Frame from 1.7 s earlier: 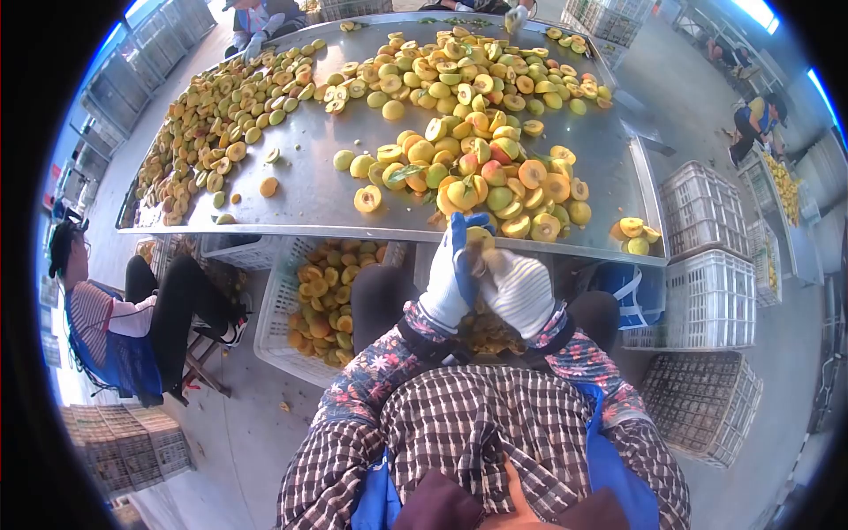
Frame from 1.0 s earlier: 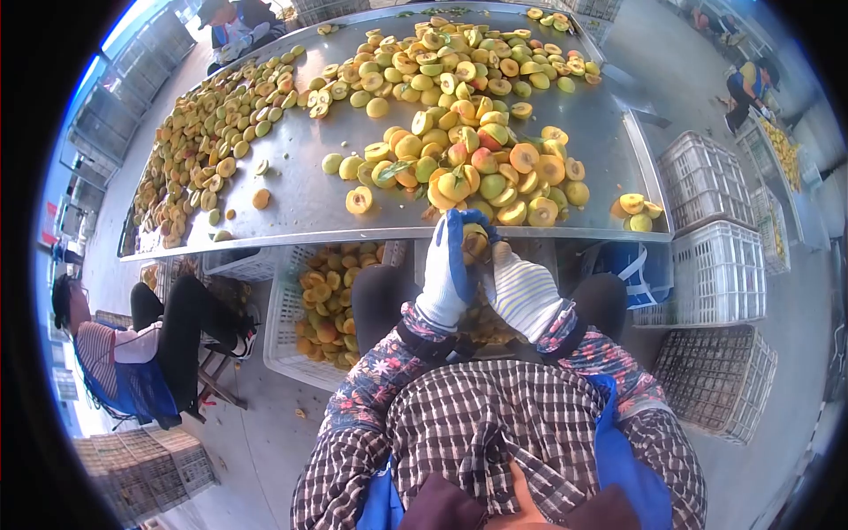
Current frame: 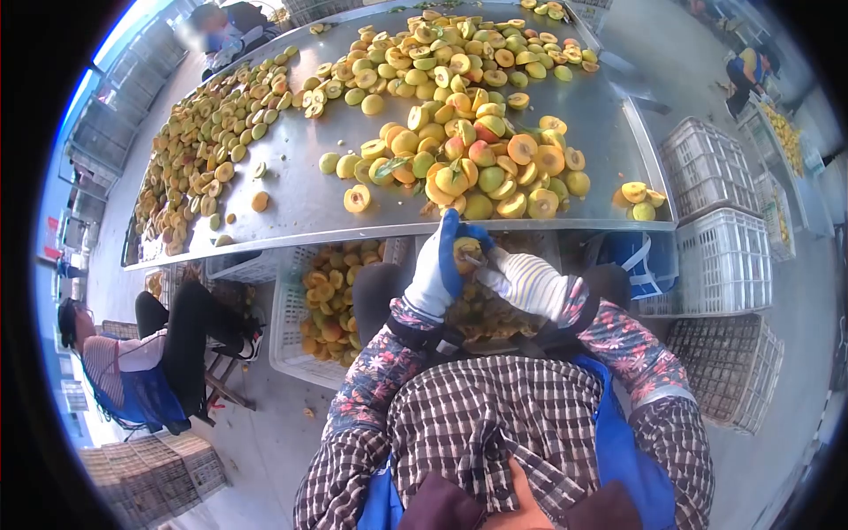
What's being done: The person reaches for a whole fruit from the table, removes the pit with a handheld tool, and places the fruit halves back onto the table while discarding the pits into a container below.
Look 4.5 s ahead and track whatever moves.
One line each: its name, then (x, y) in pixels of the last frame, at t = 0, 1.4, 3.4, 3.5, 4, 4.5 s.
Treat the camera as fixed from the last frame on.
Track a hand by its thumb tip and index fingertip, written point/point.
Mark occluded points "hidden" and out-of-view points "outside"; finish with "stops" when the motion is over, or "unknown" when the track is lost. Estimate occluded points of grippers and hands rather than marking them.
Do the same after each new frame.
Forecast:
metal pitting tool: (476, 262) (483, 280) (480, 232) (480, 234) (483, 263) (483, 264)
yellow peach half: (466, 253) (481, 265) hidden hidden hidden hidden
yellow peach half: (356, 199) (356, 199) (445, 220) (457, 227) (466, 246) (469, 250)
left hand: (450, 216)/(480, 234) (462, 220)/(494, 252) (455, 208)/(447, 184) (462, 215)/(459, 195) (454, 219)/(465, 216) (448, 216)/(474, 223)
right hand: (479, 278)/(482, 261) (482, 290)/(483, 286) (485, 259)/(491, 244) (484, 260)/(493, 244) (483, 272)/(494, 258) (485, 276)/(495, 255)

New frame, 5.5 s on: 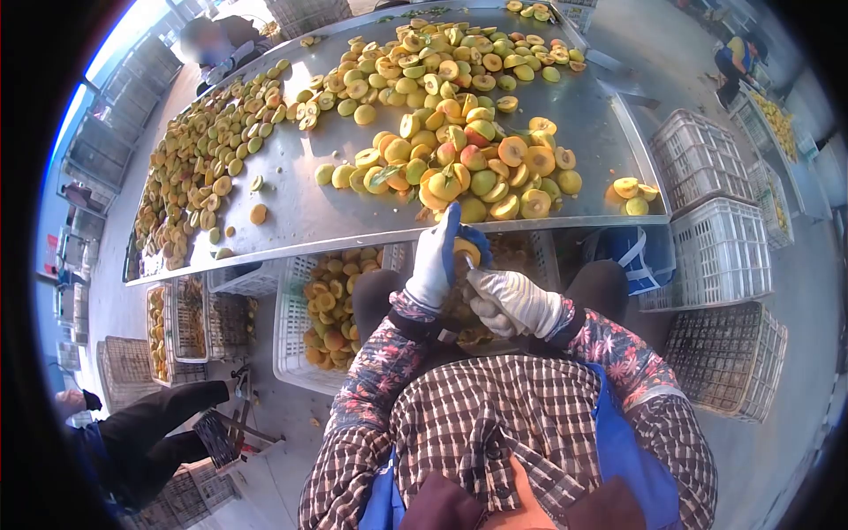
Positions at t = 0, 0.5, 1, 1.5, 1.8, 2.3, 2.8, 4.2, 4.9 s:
metal pitting tool: (470, 266) (482, 273) (482, 282) (511, 283) (514, 272) (506, 267) (510, 259) (483, 244) (486, 231)
yellow peach half: (465, 253) (482, 258) (475, 250) hidden hidden hidden hidden hidden hidden
yellow peach half: (432, 196) (432, 196) (432, 196) (432, 196) (428, 189) (400, 194) (446, 231) (466, 238) (476, 247)
peach pit with flesh: hidden hidden (475, 272) (504, 274) (509, 266) (503, 259) (494, 275) hidden hidden
left hand: (455, 211)/(477, 235) (474, 214)/(493, 245) (459, 208)/(484, 231) (354, 232)/(354, 227) (439, 203)/(413, 181) (407, 194)/(396, 177) (425, 223)/(438, 210) (461, 230)/(466, 211) (475, 235)/(470, 215)
right hand: (473, 272)/(469, 297) (482, 280)/(480, 298) (501, 279)/(491, 303) (512, 296)/(511, 271) (517, 289)/(515, 266) (513, 284)/(503, 251) (512, 276)/(504, 244) (483, 265)/(491, 251) (488, 249)/(493, 236)

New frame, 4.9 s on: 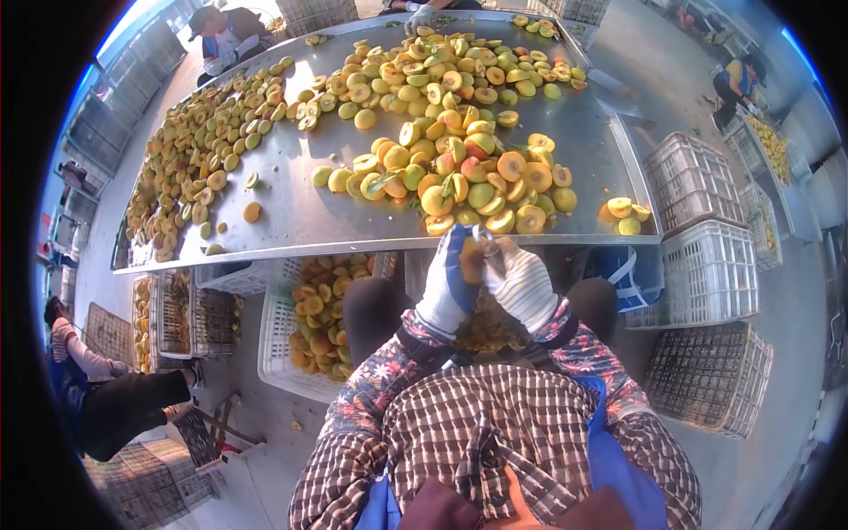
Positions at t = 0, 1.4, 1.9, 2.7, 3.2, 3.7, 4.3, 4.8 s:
metal pitting tool: (484, 245) (479, 274) (480, 278) (498, 291) (494, 295) (492, 273) (473, 267) (464, 271)
yellow peach half: (472, 260) (473, 263) (475, 265) (432, 263) hidden hidden hidden hidden
yellow peach half: (440, 224) (440, 224) (440, 224) (440, 224) (443, 222) (431, 213) (462, 249) (459, 253)
left hand: (472, 248)/(467, 228) (473, 243)/(478, 242) (461, 230)/(487, 246) (417, 230)/(433, 238) (445, 218)/(421, 219) (427, 201)/(429, 190) (435, 222)/(466, 224) (433, 222)/(467, 237)
right hand: (485, 264)/(490, 251) (474, 285)/(471, 271) (476, 290)/(480, 295) (503, 309)/(504, 311) (499, 311)/(505, 299) (492, 296)/(496, 279) (482, 271)/(487, 265) (464, 288)/(466, 272)

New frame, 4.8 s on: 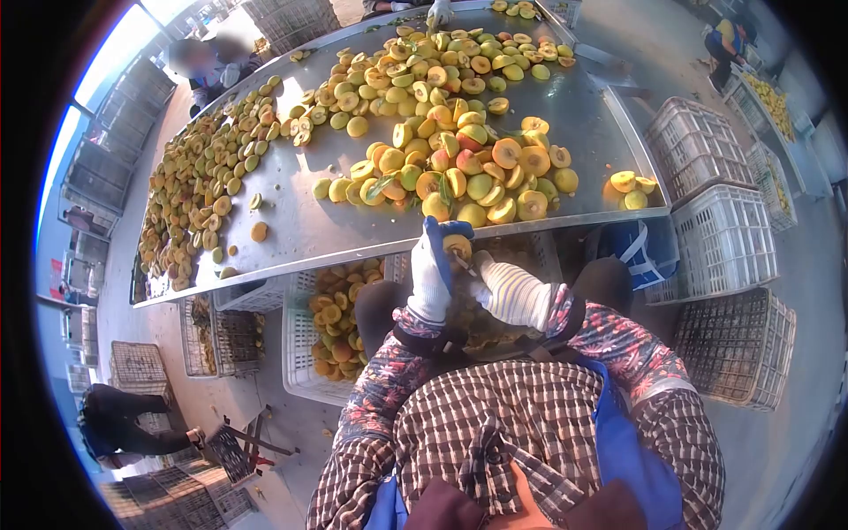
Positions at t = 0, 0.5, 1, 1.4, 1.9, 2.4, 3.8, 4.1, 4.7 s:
metal pitting tool: (465, 266) (467, 273) (466, 275) (473, 271) (486, 271) (498, 272) (469, 252) (472, 263) (473, 275)
yellow peach half: (456, 249) (456, 255) (457, 261) (463, 257) (478, 257) (455, 258) hidden hidden hidden
yellow peach half: (436, 207) (436, 207) (436, 207) (436, 207) (436, 207) (436, 207) (443, 243) (449, 248) (456, 256)
left hand: (426, 221)/(463, 232) (423, 223)/(467, 245) (433, 227)/(463, 244) (441, 214)/(475, 243) (458, 219)/(481, 240) (425, 225)/(453, 234) (420, 222)/(453, 219) (428, 231)/(456, 225) (444, 240)/(462, 236)
right hand: (467, 283)/(468, 266) (460, 285)/(457, 274) (464, 291)/(465, 277) (468, 282)/(472, 296) (480, 281)/(482, 293) (493, 290)/(499, 293) (473, 273)/(482, 259) (475, 273)/(485, 260) (477, 290)/(486, 273)

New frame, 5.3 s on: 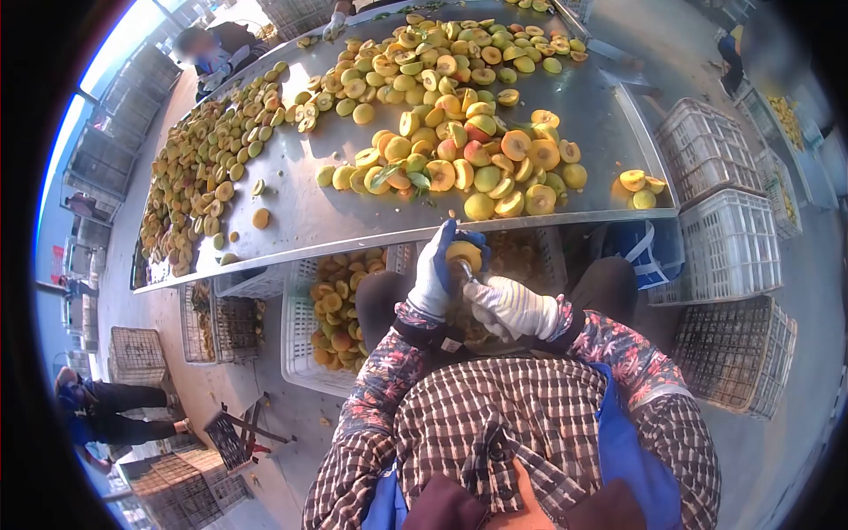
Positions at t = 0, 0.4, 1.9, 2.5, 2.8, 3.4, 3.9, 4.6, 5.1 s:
metal pitting tool: (466, 272) (487, 276) (506, 268) (519, 244) (518, 248) (485, 216) (502, 249) (485, 276) (483, 281)
yellow peach half: (462, 257) (446, 250) hidden hidden hidden hidden hidden hidden hidden
yellow-green peach half: hidden hidden hidden hidden (436, 190) (478, 246) (456, 248) (471, 264) (478, 260)
left hand: (448, 223)/(477, 238) (428, 221)/(455, 227) (399, 196)/(411, 177) (437, 172)/(439, 154) (448, 197)/(431, 177) (491, 262)/(494, 232) (435, 236)/(456, 226) (456, 240)/(475, 240) (462, 234)/(484, 241)
right hand: (468, 289)/(467, 300) (496, 284)/(491, 298) (516, 285)/(508, 256) (520, 264)/(520, 229) (515, 265)/(518, 233) (478, 237)/(479, 227) (498, 274)/(511, 251) (493, 283)/(499, 272) (483, 294)/(486, 276)

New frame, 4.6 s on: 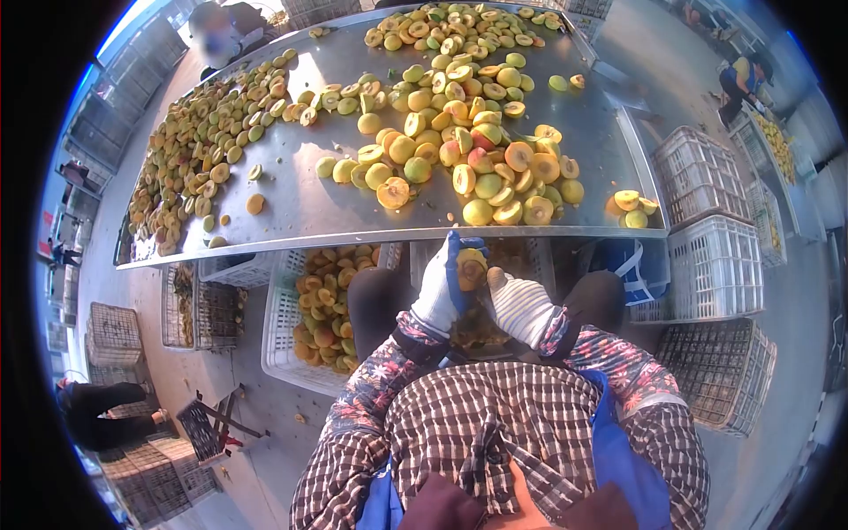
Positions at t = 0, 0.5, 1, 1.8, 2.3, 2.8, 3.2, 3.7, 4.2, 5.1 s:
metal pitting tool: (482, 281) (480, 285) (484, 274) (498, 282) (492, 280) (480, 218) (473, 235) (470, 255) stops
orange-yellow peach half: (392, 192) (392, 192) (392, 192) (392, 192) (399, 192) (452, 206) (461, 217) (462, 236) (455, 237) (468, 237)
left hand: (459, 243)/(476, 244) (465, 237)/(485, 246) (487, 246)/(493, 250) (356, 222)/(354, 219) (405, 188)/(383, 191) (456, 208)/(443, 171) (454, 207)/(455, 189) (444, 199)/(467, 217) (449, 210)/(458, 210) (461, 200)/(479, 224)
right hand: (490, 288)/(496, 278) (480, 298)/(483, 281) (486, 281)/(480, 300) (501, 300)/(506, 287) (494, 296)/(502, 285) (482, 249)/(490, 221) (472, 254)/(485, 235) (472, 271)/(482, 256) (466, 268)/(464, 253) (468, 262)/(466, 280)

